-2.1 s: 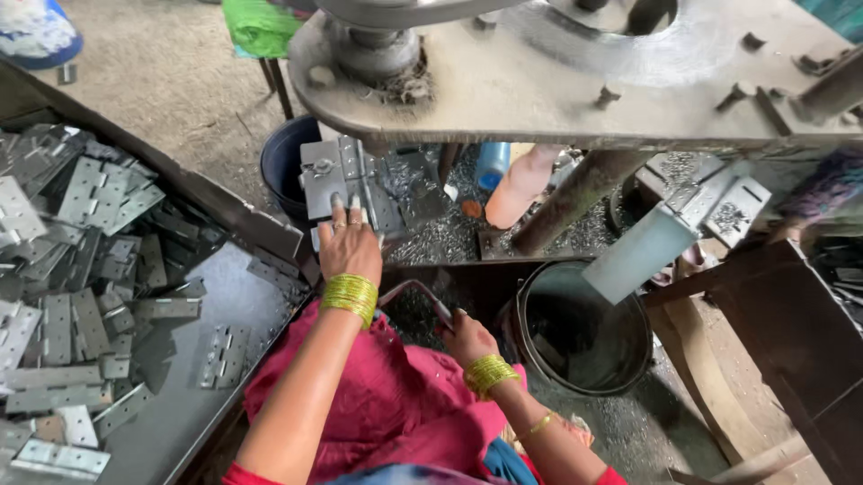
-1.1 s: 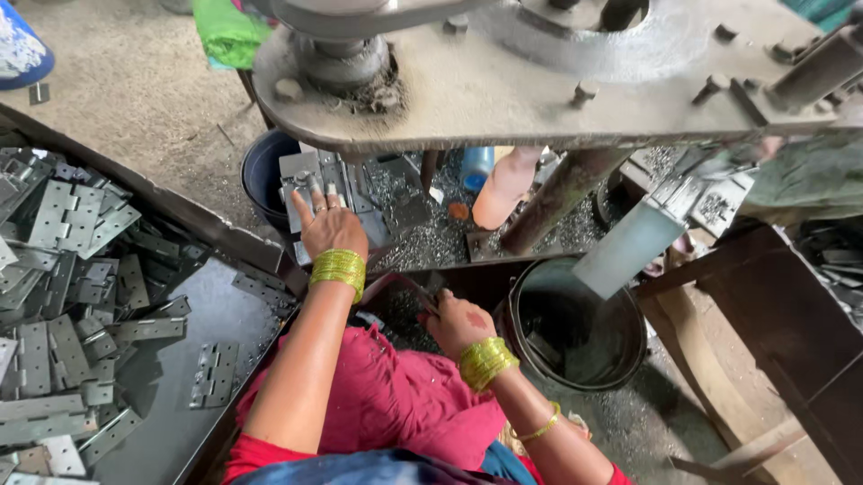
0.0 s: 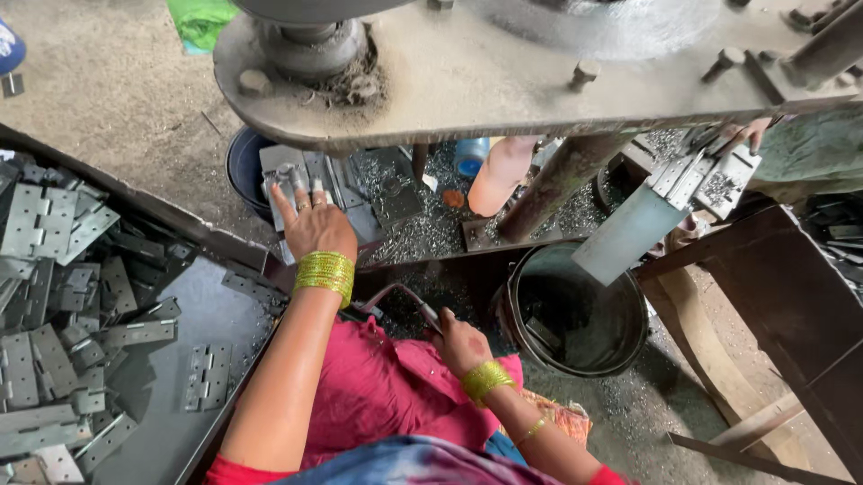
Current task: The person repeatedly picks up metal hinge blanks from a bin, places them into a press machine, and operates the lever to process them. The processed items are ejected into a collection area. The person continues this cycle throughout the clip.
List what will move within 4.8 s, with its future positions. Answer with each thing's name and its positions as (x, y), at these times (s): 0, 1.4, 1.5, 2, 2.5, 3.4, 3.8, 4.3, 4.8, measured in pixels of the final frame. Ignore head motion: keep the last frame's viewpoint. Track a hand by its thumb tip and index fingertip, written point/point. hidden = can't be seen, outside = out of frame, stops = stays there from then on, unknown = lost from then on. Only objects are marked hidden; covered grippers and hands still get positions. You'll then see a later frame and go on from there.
bent metal press lever: (409, 294) (389, 271) (392, 273) (386, 268) (384, 269) (409, 290) stops
steel butt hinge: (313, 178) (346, 197) (345, 207) (347, 214) (343, 209) stops
left hand: (336, 216)/(325, 205) (350, 221)/(346, 209) (356, 220)/(351, 213) (364, 239)/(332, 222) (364, 232)/(332, 224) (357, 231)/(335, 216) (362, 233)/(338, 223) (370, 229)/(341, 220) (372, 230)/(339, 219)
right hand: (430, 328)/(442, 315) (402, 294)/(414, 282) (403, 294)/(413, 280) (395, 300)/(409, 277) (391, 307)/(410, 270) (427, 322)/(442, 312) stops

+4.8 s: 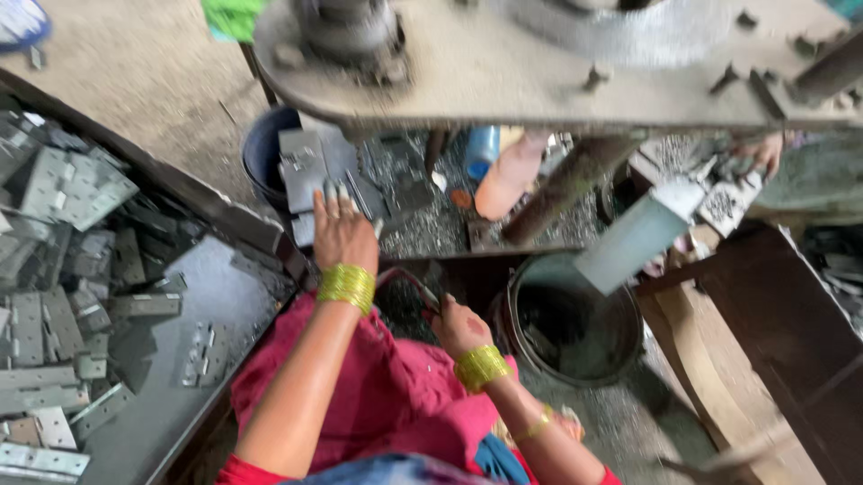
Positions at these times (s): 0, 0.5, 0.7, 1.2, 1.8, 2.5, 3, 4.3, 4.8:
bent metal press lever: (411, 279) (409, 271) (412, 285) (413, 282) (413, 272) (394, 259) (386, 248) (409, 269) (408, 264)
steel butt hinge: (351, 193) (351, 182) (344, 175) (342, 170) (334, 155) (339, 154) (339, 154) (339, 154) (335, 145)
steel butt hinge: (205, 353) (205, 353) (205, 353) (205, 353) (205, 353) (205, 354) (222, 331) (361, 208) (352, 192)
left hand: (380, 220)/(349, 207) (364, 208)/(344, 205) (365, 199)/(343, 193) (363, 208)/(348, 199) (349, 190)/(342, 174) (255, 315)/(243, 299) (217, 347)/(199, 352) (387, 243)/(376, 212) (363, 220)/(355, 215)
right hand: (432, 314)/(443, 307) (427, 305)/(442, 303) (431, 314)/(441, 308) (432, 316)/(439, 314) (436, 313)/(445, 309) (437, 283)/(444, 264) (413, 261)/(425, 250) (421, 299)/(429, 272) (421, 301)/(436, 269)

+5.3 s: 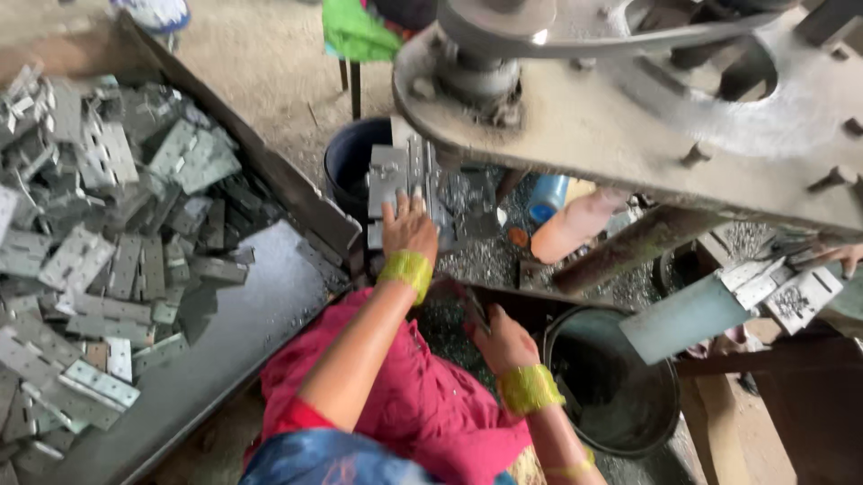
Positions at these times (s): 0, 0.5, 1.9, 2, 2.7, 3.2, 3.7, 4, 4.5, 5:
steel butt hinge: (423, 202) (420, 181) (441, 198) (435, 203) (425, 204) (424, 208) (424, 193) (420, 184) (420, 172) (424, 177)
left hand: (431, 230)/(422, 219) (423, 220)/(419, 207) (459, 226)/(452, 219) (455, 227)/(442, 213) (434, 230)/(419, 214) (435, 238)/(419, 225) (435, 226)/(422, 208) (425, 215)/(417, 202) (422, 203)/(416, 179) (372, 274)/(370, 258)
right hand: (475, 341)/(483, 336) (474, 340)/(483, 330) (491, 289)/(495, 276) (490, 294)/(493, 280) (476, 316)/(486, 301) (477, 340)/(487, 336) (472, 346)/(482, 333) (478, 340)/(488, 330) (478, 343)/(489, 335) (496, 303)/(505, 282)

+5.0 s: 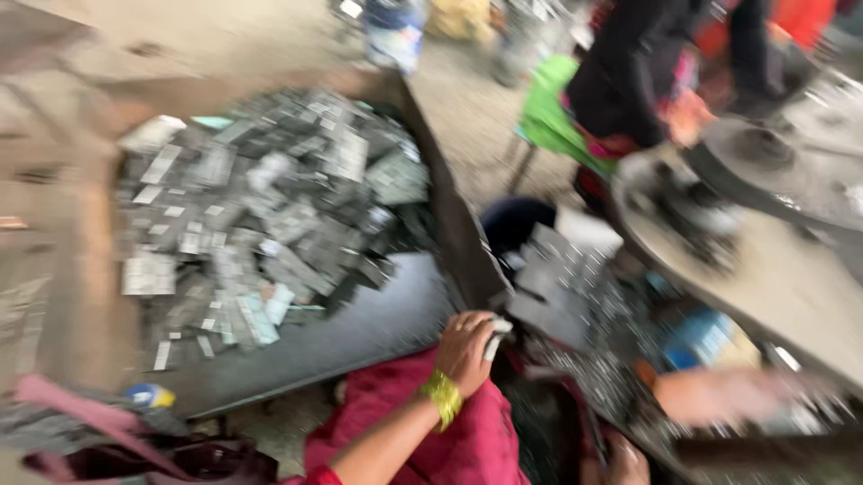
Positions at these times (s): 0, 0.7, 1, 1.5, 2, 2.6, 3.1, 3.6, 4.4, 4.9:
bent metal press lever: (573, 391) (573, 371) (570, 371) (578, 391) (569, 382) (560, 393) (552, 403) (551, 404) (576, 390) (584, 399)
steel butt hinge: (591, 276) (591, 276) (591, 276) (591, 276) (582, 260) (582, 255) (584, 245) (588, 233) hidden hidden
steel butt hinge: (445, 307) (441, 318) (438, 319) (563, 320) (563, 300) (561, 296) (567, 282) (570, 270) (566, 315) (582, 296)
left hand: (490, 334)/(495, 318) (428, 303)/(423, 290) (428, 315)/(430, 308) (568, 352)/(572, 335) (557, 327)/(550, 317) (549, 328)/(546, 318) (559, 314)/(559, 294) (554, 306)/(555, 291) (550, 343)/(550, 327) (585, 335)/(573, 322)
right hand: (597, 425)/(615, 409) (603, 385)/(614, 375) (588, 422)/(598, 414) (575, 431)/(593, 410) (558, 425)/(590, 396) (557, 450)/(570, 448) (554, 451)/(569, 453) (550, 456)/(566, 453) (602, 424)/(631, 413) (608, 414)/(623, 404)

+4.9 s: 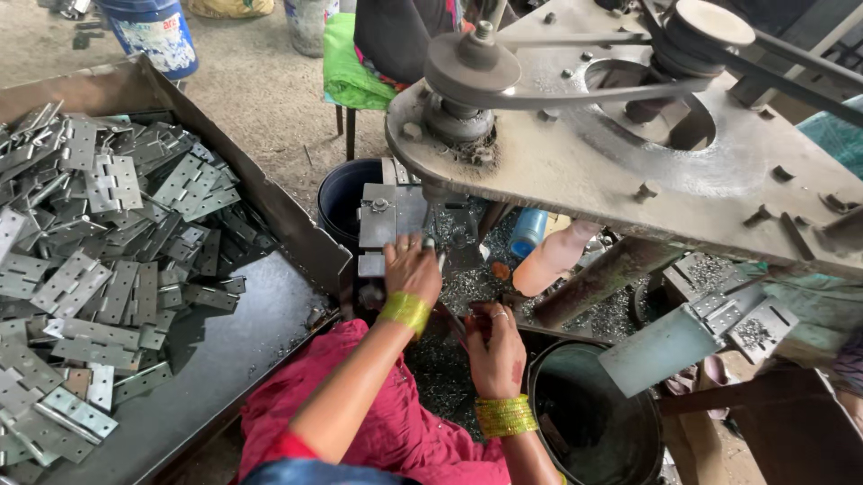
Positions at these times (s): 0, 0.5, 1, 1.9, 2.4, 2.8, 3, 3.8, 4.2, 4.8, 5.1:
bent metal press lever: (450, 318) (446, 325) (442, 332) (442, 336) (441, 332) (454, 328) (458, 310) (454, 299) (436, 298) stops
steel butt hinge: (427, 232) (415, 242) (416, 240) (410, 230) (405, 219) (410, 210) (415, 203) (411, 209) stops
steel butt hinge: hidden hidden hidden hidden hidden hidden hidden hidden (210, 331) (243, 331) (240, 333)
steel butt hinge: hidden hidden hidden hidden hidden hidden hidden hidden (229, 329) (283, 326) (283, 326)
left hand: (440, 264)/(427, 258) (424, 265)/(411, 255) (416, 261)/(405, 252) (413, 256)/(409, 251) (403, 252)/(404, 246) (419, 231)/(415, 227) (424, 234)/(417, 232) (175, 287)/(124, 290) (229, 332)/(217, 324) (288, 330)/(267, 310) (287, 331)/(267, 319)
right hand: (471, 321)/(479, 306) (457, 356)/(471, 340) (457, 368)/(468, 360) (452, 377)/(467, 372) (452, 377)/(468, 366) (464, 373)/(478, 371) (473, 349)/(487, 343) (493, 324)/(496, 323) (477, 325)/(482, 319) (467, 334)/(472, 331) (467, 336)/(471, 329)

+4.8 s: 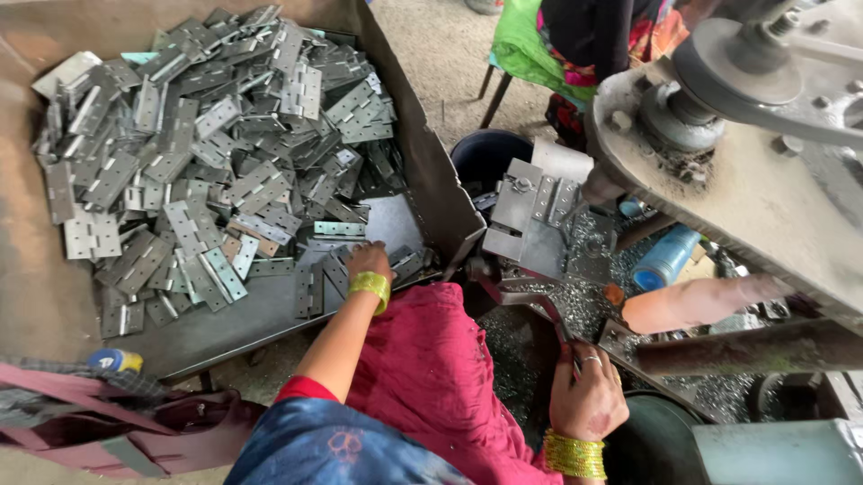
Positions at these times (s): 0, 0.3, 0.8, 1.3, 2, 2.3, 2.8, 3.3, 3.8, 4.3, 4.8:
bent metal press lever: (543, 302) (544, 304) (550, 306) (548, 311) (542, 316) (542, 316) (532, 331) (535, 324) (539, 323) (542, 330) (563, 328)
steel butt hinge: (554, 201) (554, 201) (554, 201) (557, 192) (558, 190) (559, 189) (560, 187) (562, 172) (563, 167) hidden hidden
steel butt hinge: (353, 256) (351, 256) (498, 223) (539, 233) (539, 231) (540, 231) (541, 228) (544, 213) (546, 204) (546, 194) (590, 204)
left hand: (390, 270)/(378, 245) (389, 271)/(376, 253) (480, 256)/(490, 246) (531, 263)/(526, 260) (536, 265)/(522, 256) (540, 268)/(527, 256) (537, 259)/(526, 254) (532, 243)/(527, 233) (542, 232)/(536, 222) (539, 233)/(534, 221) (573, 251)/(584, 240)
right hand: (569, 348)/(576, 347) (570, 351)/(576, 345) (560, 350)/(566, 348) (541, 353)/(563, 319) (535, 358)/(563, 331) (534, 355)/(560, 331) (535, 376)/(548, 374) (536, 371)/(552, 370) (538, 373)/(556, 371) (550, 367)/(572, 353) (589, 324)/(601, 313)

